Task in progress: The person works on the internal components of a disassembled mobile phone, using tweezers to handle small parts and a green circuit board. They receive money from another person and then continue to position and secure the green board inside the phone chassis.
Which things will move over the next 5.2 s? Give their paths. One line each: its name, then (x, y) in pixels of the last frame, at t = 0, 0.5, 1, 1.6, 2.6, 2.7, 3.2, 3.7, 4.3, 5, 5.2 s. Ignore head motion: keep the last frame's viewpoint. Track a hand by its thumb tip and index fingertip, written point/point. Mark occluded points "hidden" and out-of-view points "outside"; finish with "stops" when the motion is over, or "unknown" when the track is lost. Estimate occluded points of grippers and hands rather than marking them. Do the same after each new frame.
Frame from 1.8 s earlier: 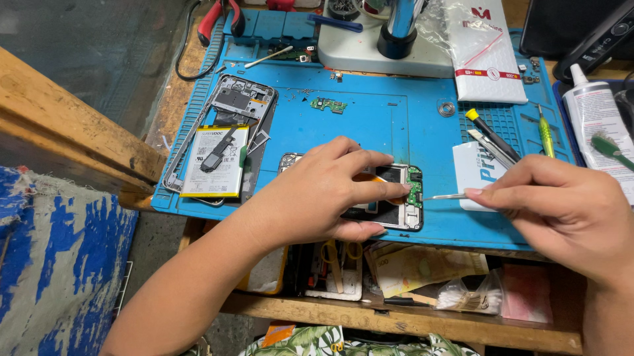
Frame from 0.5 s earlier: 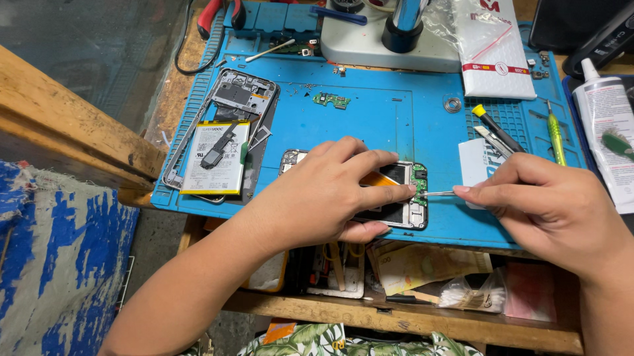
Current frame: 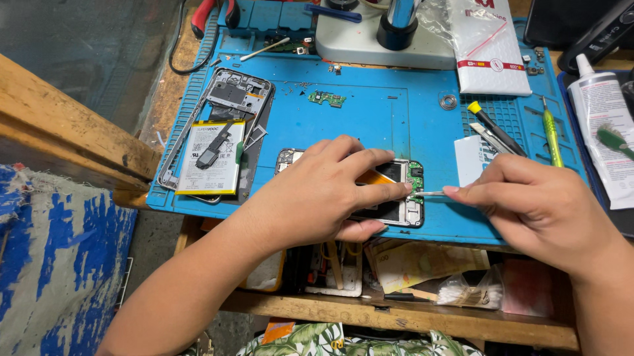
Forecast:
curved metal tweezers: (461, 193) (470, 224) (458, 223) (456, 242) (466, 232) (466, 231) (462, 233) (474, 235) (457, 238) (471, 229) (465, 231)
right hand: (490, 214)/(454, 195) (468, 229)/(431, 198) (457, 231)/(414, 197) (448, 225)/(412, 198) (444, 213)/(424, 197) (444, 215)/(423, 197) (456, 224)/(413, 201) (457, 231)/(420, 197) (460, 216)/(407, 202) (471, 213)/(425, 187) (466, 209)/(416, 193)

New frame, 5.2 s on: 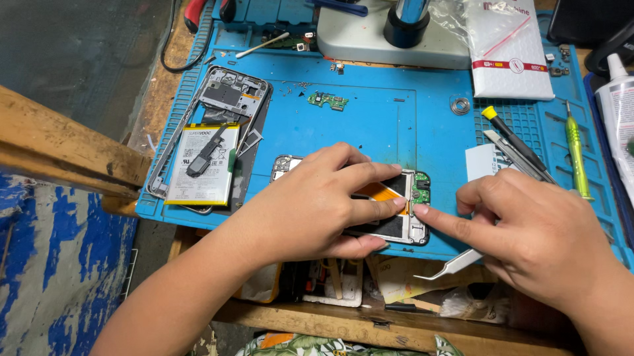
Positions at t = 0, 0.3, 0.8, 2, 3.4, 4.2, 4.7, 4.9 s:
curved metal tweezers: (474, 254) (466, 255) (459, 254) (468, 255) (467, 259) (524, 191) (500, 179) (512, 201)
right hand: (475, 228)/(420, 210) (471, 234)/(418, 210) (472, 239)/(418, 207) (464, 234)/(425, 211) (463, 241)/(417, 211) (505, 208)/(503, 158) (500, 183)/(487, 157) (454, 253)/(435, 222)

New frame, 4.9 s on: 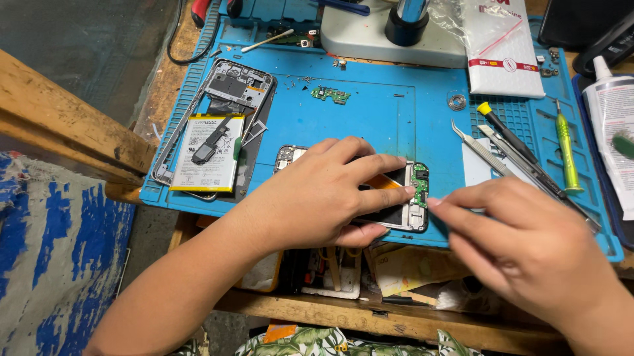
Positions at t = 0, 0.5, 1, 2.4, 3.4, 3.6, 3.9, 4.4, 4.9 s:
open phone chassis with green board: (353, 188) (353, 188) (353, 188) (353, 188) (352, 190) (351, 191) (351, 191) (350, 192) (369, 168)
left hand: (384, 232)/(408, 191) (385, 232)/(407, 193) (386, 231)/(409, 192) (384, 232)/(408, 193) (380, 231)/(406, 202) (379, 231)/(404, 201) (377, 232)/(403, 201) (378, 236)/(393, 158) (410, 218)/(381, 90)
right hand: (453, 234)/(435, 203) (441, 234)/(418, 199) (452, 234)/(420, 199) (452, 222)/(424, 198) (413, 194)/(417, 183) (409, 195)/(414, 183) (413, 195)/(412, 181) (424, 207)/(437, 190) (437, 203)/(436, 166)

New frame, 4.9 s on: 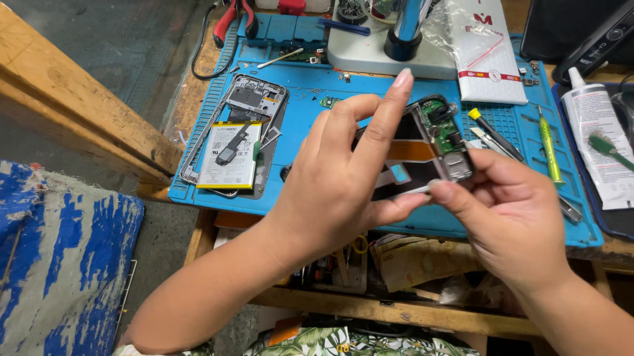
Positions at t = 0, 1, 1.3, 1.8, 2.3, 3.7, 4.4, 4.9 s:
open phone chassis with green board: (381, 158) (443, 234) (444, 237) (458, 265) (460, 268) (466, 274) (465, 269) (457, 265)
left hand: (420, 195)/(398, 80) (421, 235)/(434, 217) (422, 242)/(433, 222) (415, 271)/(436, 249) (418, 270)/(437, 252) (430, 271)/(453, 249) (429, 274)/(447, 251) (427, 281)/(445, 248)
right hand: (442, 189)/(439, 158) (462, 239)/(462, 224) (463, 242)/(462, 222) (476, 281)/(473, 246) (468, 279)/(473, 250) (484, 285)/(478, 258) (474, 288)/(474, 250) (475, 282)/(473, 251)

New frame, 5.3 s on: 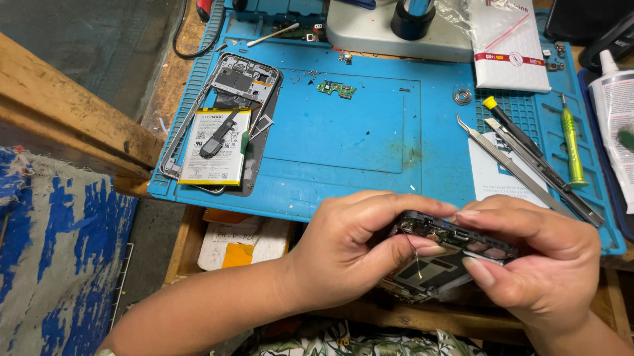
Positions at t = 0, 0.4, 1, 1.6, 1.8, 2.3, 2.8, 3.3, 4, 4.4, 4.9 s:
open phone chassis with green board: (437, 256) (428, 253) (412, 254) (418, 251) (420, 250) (423, 252) (421, 252) (393, 250) (401, 252) (395, 253) (387, 253)
left hand: (428, 245)/(438, 212) (424, 240)/(434, 209) (420, 222)/(436, 181) (424, 231)/(432, 201) (424, 232)/(431, 205) (422, 236)/(440, 184) (426, 237)/(434, 212) (414, 234)/(425, 160) (423, 238)/(433, 214) (416, 231)/(434, 190) (415, 231)/(429, 180)
right hand: (470, 261)/(468, 217) (456, 246)/(452, 216) (469, 233)/(457, 198) (457, 237)/(455, 206) (455, 239)/(454, 212) (454, 239)/(457, 214) (449, 238)/(454, 224) (456, 237)/(451, 207) (446, 242)/(450, 220) (448, 244)/(446, 217) (446, 243)/(441, 213)

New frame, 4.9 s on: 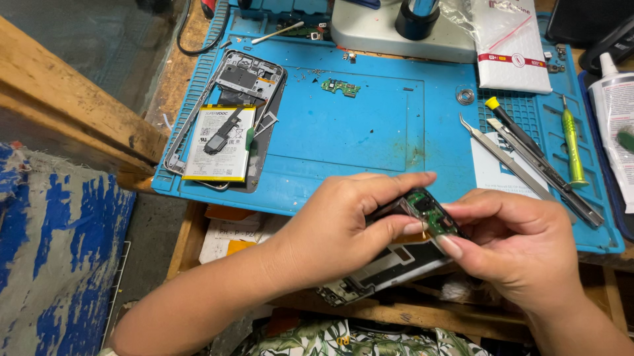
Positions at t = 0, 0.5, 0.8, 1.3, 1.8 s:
open phone chassis with green board: (390, 250) (381, 187) (370, 167) (367, 181) (367, 175)
left hand: (419, 228)/(433, 179) (406, 257)/(405, 129) (377, 216)/(408, 124) (373, 229)/(400, 168) (416, 214)/(421, 154)
right hand: (448, 241)/(443, 212) (464, 172)/(464, 145) (484, 169)/(480, 142) (475, 175)/(460, 157) (462, 179)/(454, 157)

